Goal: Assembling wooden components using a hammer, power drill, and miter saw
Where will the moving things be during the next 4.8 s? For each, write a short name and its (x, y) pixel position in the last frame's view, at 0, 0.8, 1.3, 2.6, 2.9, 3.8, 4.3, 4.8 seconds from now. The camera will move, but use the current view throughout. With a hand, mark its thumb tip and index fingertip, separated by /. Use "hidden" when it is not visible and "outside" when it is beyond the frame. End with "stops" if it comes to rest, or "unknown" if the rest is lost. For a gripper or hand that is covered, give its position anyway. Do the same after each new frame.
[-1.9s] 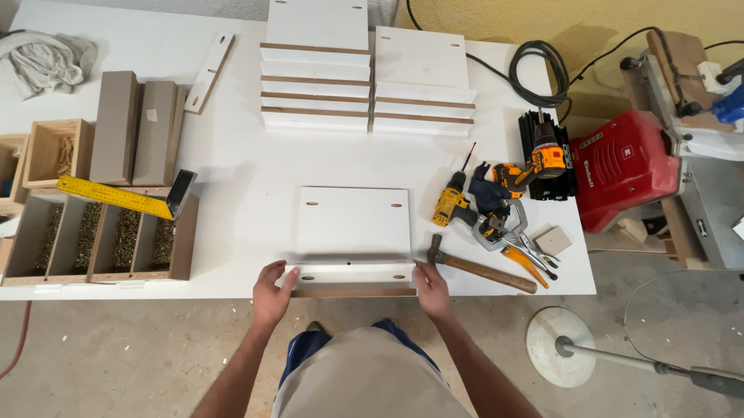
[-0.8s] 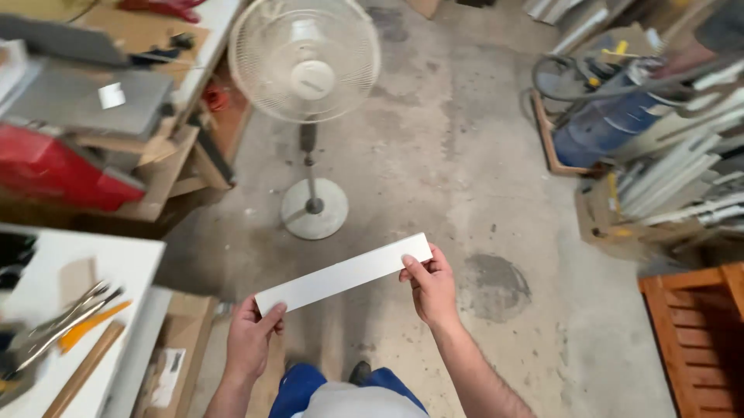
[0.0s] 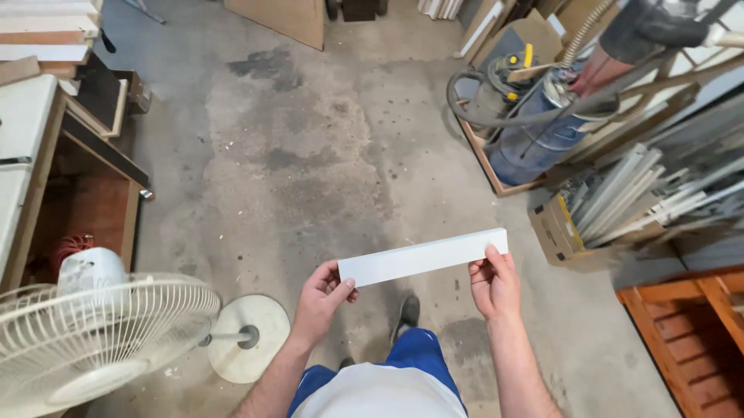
narrow white board with pocket holes: (423, 258) (260, 73) (102, 48) outside outside outside outside outside
left hand: (351, 282)/(350, 265) (234, 130)/(233, 130) (150, 105)/(146, 113) outside outside outside outside outside
right hand: (487, 246)/(490, 243) (286, 17)/(280, 18) (81, 34)/(71, 21) outside outside outside stops

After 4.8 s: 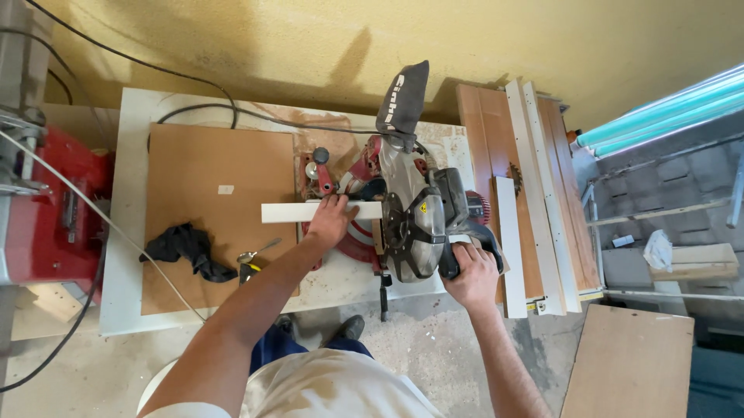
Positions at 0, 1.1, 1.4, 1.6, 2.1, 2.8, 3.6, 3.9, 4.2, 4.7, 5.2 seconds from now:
right hand: (446, 267)/(451, 251) (458, 252)/(465, 239) (454, 266)/(458, 250) (453, 265)/(457, 252) (453, 267)/(456, 254) (453, 269)/(455, 258) (448, 273)/(452, 258) (446, 275)/(450, 258) (445, 276)/(450, 259) (442, 278)/(447, 261) (435, 276)/(441, 261)

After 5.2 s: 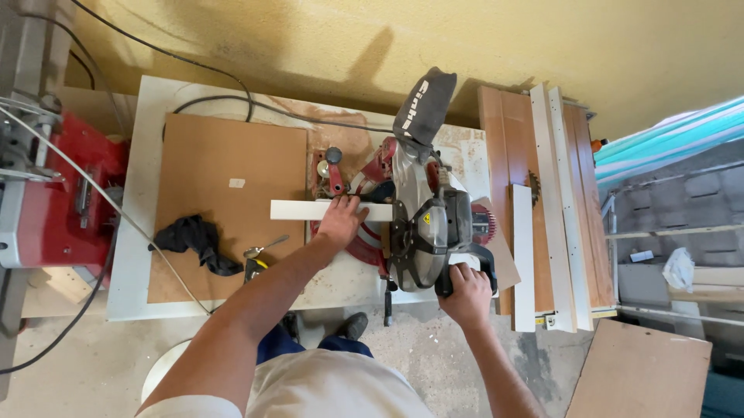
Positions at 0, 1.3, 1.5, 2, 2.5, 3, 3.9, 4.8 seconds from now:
narrow white board with pocket holes: (331, 210) outside outside outside hidden hidden hidden outside
red and silver miter saw: (423, 221) (528, 367) (528, 367) hidden hidden hidden hidden hidden
left hand: (359, 219)/(367, 210) outside outside outside unknown
right hand: (443, 287)/(450, 272) (448, 417)/outside outside outside unknown

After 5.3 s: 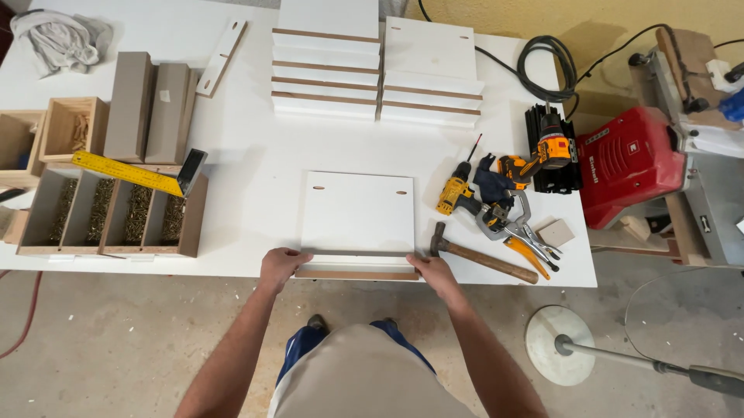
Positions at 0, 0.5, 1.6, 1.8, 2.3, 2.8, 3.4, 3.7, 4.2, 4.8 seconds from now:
left hand: (311, 258)/(298, 258) (313, 253)/(295, 256) (307, 285)/(295, 273) (307, 286)/(295, 273) (309, 282)/(296, 272) (309, 281)/(295, 273) (308, 281)/(295, 269) (308, 283)/(293, 263) (301, 277)/(308, 262) (310, 284)/(307, 250)
right hand: (407, 256)/(414, 273) (401, 271)/(414, 270) (404, 287)/(416, 278) (405, 286)/(417, 276) (406, 280)/(415, 271) (406, 280)/(415, 273) (405, 280)/(415, 268) (405, 281)/(419, 261) (410, 277)/(405, 263) (424, 260)/(427, 244)

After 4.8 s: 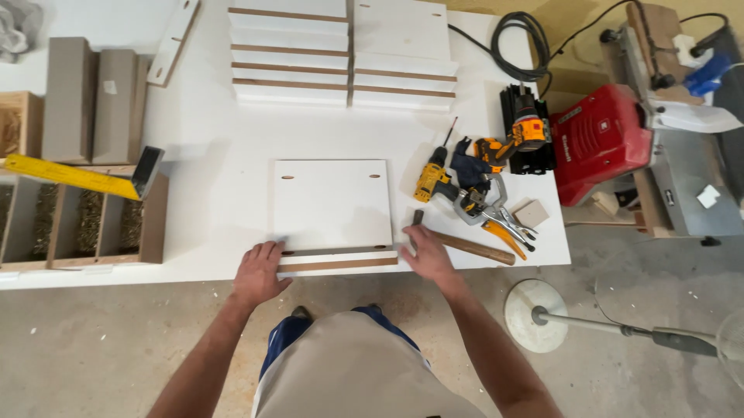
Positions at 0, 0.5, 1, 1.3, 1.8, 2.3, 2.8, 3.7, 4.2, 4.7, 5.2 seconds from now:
metal locking C-clamp pliers: (498, 214) (496, 211) (507, 218) (438, 287) (364, 303) (360, 279) (361, 278) (372, 294) stops
left hand: (289, 280)/(284, 244) (332, 278)/(328, 246) (325, 275)/(325, 247) (326, 269)/(327, 245) (325, 270)/(327, 249) (324, 267)/(323, 254) (323, 270)/(323, 254) (285, 252)/(272, 252) (275, 261)/(270, 267) (281, 280)/(269, 256) (271, 277)/(275, 258)
right hand: (405, 248)/(407, 232) (497, 224)/(508, 213) (508, 234)/(518, 219) (436, 303)/(444, 314) (372, 317)/(371, 307) (366, 296)/(369, 296) (365, 291)/(373, 291) (384, 256)/(395, 262) (384, 257)/(390, 263) (386, 274)/(390, 249) (388, 268)/(388, 254)

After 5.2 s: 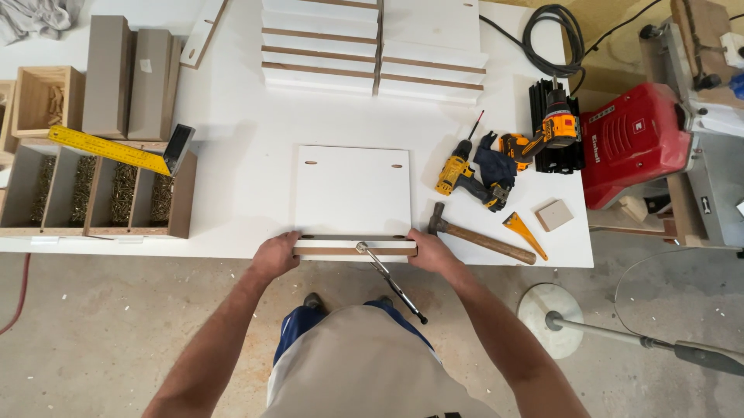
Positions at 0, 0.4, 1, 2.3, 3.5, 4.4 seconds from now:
claw hammer with wooden handle: (479, 239) (479, 239) (479, 239) (442, 297) (480, 247) (477, 247)
left hand: (293, 258)/(298, 240) (295, 259)/(297, 240) (306, 246)/(294, 249) (312, 243)/(290, 246) (318, 247)/(288, 236) (298, 257)/(300, 234)
right hand: (408, 257)/(410, 243) (409, 259)/(409, 243) (409, 244)/(411, 251) (444, 257)/(432, 274) (458, 239)/(460, 225) (408, 257)/(406, 237)

